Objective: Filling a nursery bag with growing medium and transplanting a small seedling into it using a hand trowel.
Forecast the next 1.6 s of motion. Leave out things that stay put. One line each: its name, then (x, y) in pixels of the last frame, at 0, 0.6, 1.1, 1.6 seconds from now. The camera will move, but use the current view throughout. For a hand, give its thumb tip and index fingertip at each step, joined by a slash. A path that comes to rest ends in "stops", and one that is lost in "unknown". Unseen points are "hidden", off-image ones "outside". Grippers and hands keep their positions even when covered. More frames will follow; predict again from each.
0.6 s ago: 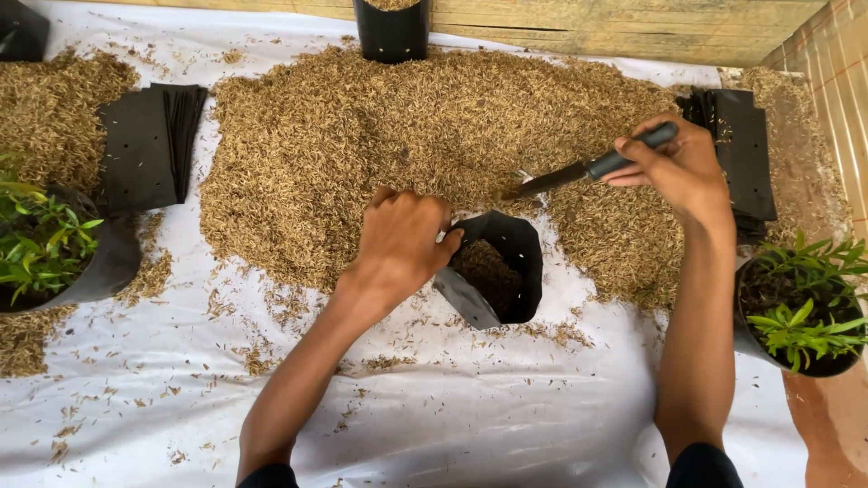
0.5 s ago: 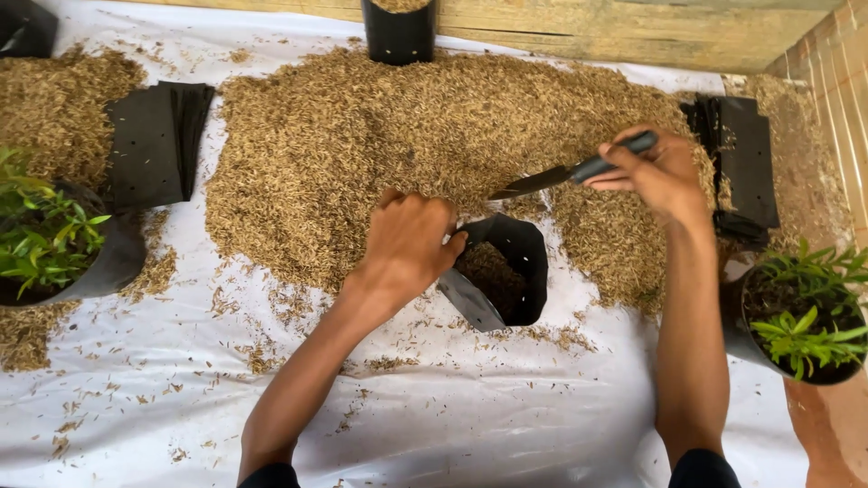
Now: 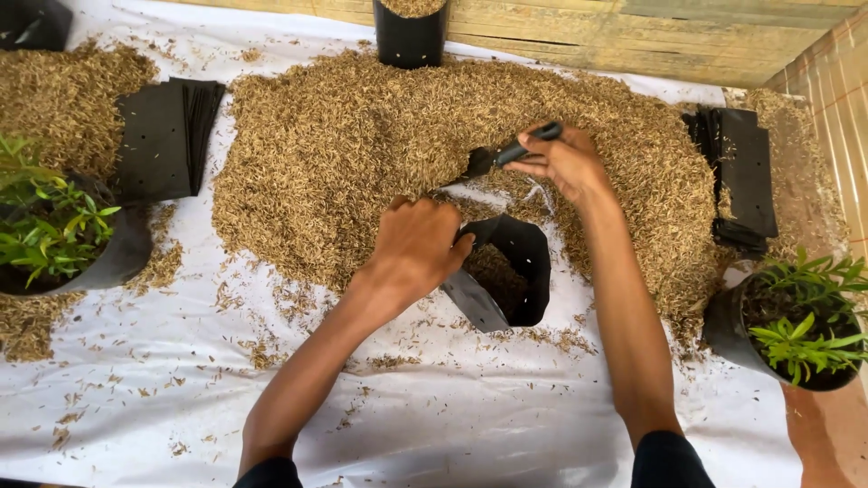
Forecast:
black hand trowel: (502, 155) (489, 153) (532, 138) (586, 171)
left hand: (462, 245)/(443, 246) (461, 243)/(439, 248) (459, 259)/(433, 253) (448, 248)/(427, 264)
right hand: (524, 141)/(525, 133) (512, 142)/(511, 129) (575, 117)/(571, 106) (633, 131)/(628, 119)

